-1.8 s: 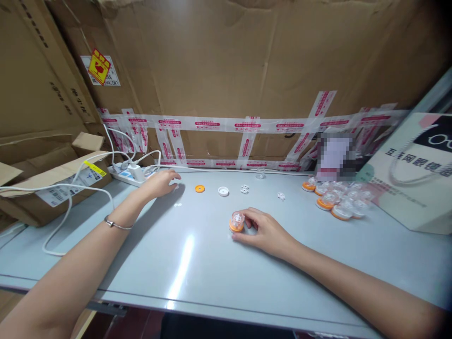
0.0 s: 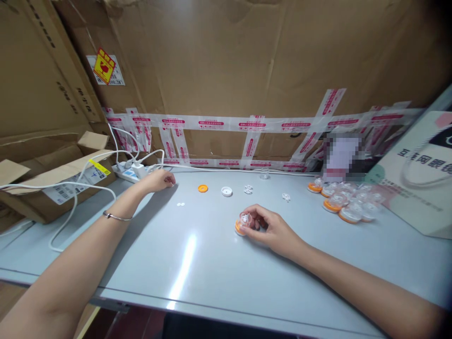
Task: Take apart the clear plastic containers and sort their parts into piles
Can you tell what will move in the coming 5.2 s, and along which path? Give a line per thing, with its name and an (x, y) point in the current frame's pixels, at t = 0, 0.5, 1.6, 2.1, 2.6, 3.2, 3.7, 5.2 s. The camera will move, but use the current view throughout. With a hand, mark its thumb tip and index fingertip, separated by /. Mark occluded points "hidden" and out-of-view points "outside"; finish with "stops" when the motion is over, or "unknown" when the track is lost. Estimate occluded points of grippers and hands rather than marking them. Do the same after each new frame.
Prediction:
clear plastic cup: (245, 219) (245, 219) (245, 219) (242, 220) (241, 220) (241, 219) (245, 215) (274, 175)
left hand: (171, 185)/(174, 185) (205, 190)/(205, 185) (234, 221)/(234, 201) (245, 238)/(243, 227) (245, 236)/(240, 226) (245, 236)/(239, 225) (245, 238)/(239, 226) (245, 240)/(243, 229)
right hand: (243, 229)/(243, 220) (242, 229)/(242, 220) (241, 228)/(242, 220) (242, 228)/(235, 220) (239, 230)/(240, 206) (240, 231)/(242, 200) (244, 223)/(246, 201) (244, 221)/(240, 220)

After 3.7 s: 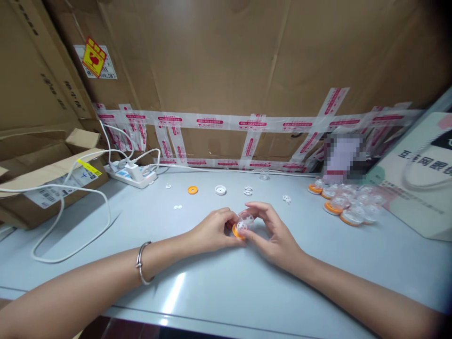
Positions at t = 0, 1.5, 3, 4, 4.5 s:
clear plastic cup: (246, 220) (277, 177) stops
left hand: (247, 245)/(240, 231) (247, 248)/(245, 234) (243, 217)/(253, 206) (245, 225)/(253, 212) (249, 226)/(257, 213)
right hand: (246, 230)/(248, 206) (245, 227)/(241, 225) (254, 210)/(245, 203) (250, 213)/(241, 206) (252, 206)/(246, 209)

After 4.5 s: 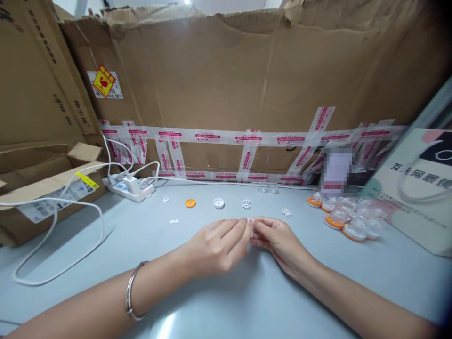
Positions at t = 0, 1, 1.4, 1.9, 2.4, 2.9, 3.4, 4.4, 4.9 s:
left hand: (246, 241)/(254, 227) (234, 228)/(246, 218) (236, 226)/(245, 224) (236, 229)/(242, 222) (235, 227)/(243, 224) (235, 230)/(240, 230) (238, 224)/(241, 225) (239, 229)/(241, 234) (238, 230)/(240, 233)
right hand: (249, 220)/(244, 223) (253, 206)/(253, 214) (244, 225)/(240, 225) (244, 223)/(239, 227) (248, 227)/(238, 220) (248, 224)/(239, 220) (249, 225)/(240, 221) (251, 236)/(237, 229) (250, 234)/(239, 227)

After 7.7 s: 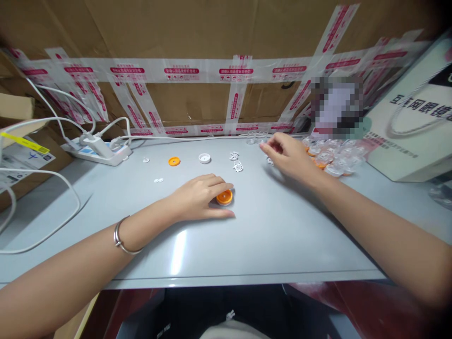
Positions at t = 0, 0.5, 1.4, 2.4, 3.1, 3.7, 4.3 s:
orange container cap: (225, 197) (227, 192) (224, 191) (210, 161) (207, 166) stops
left hand: (233, 213)/(235, 191) (234, 205)/(229, 193) (226, 202)/(227, 192) (210, 168)/(213, 166) (225, 197)/(227, 196) (228, 200)/(223, 198) (221, 199)/(214, 203)
right hand: (261, 148)/(266, 152) (230, 202)/(226, 186) (230, 198)/(228, 197) (232, 190)/(229, 169) (227, 204)/(224, 191) (224, 211)/(230, 197) (223, 204)/(227, 197)

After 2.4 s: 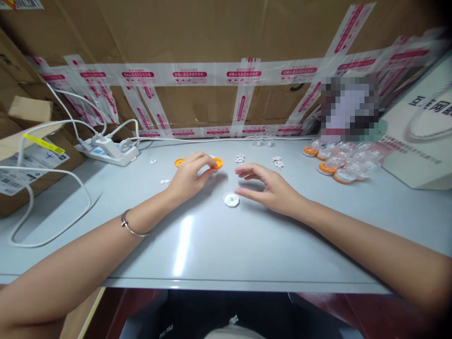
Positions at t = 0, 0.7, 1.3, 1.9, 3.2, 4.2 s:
left hand: (216, 170)/(219, 169) (231, 200)/(233, 200) (233, 204)/(228, 201) (226, 202)/(220, 206) (230, 200)/(228, 201) (229, 199)/(228, 202)
right hand: (238, 194)/(235, 172) (233, 208)/(230, 194) (229, 214)/(235, 200) (228, 208)/(233, 200) (231, 205)/(229, 202) (227, 209)/(231, 199)

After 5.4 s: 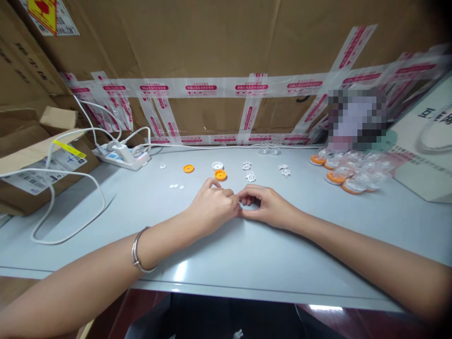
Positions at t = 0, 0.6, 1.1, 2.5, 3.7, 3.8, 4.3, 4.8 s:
left hand: (237, 202)/(230, 208) (191, 181)/(187, 189) unknown

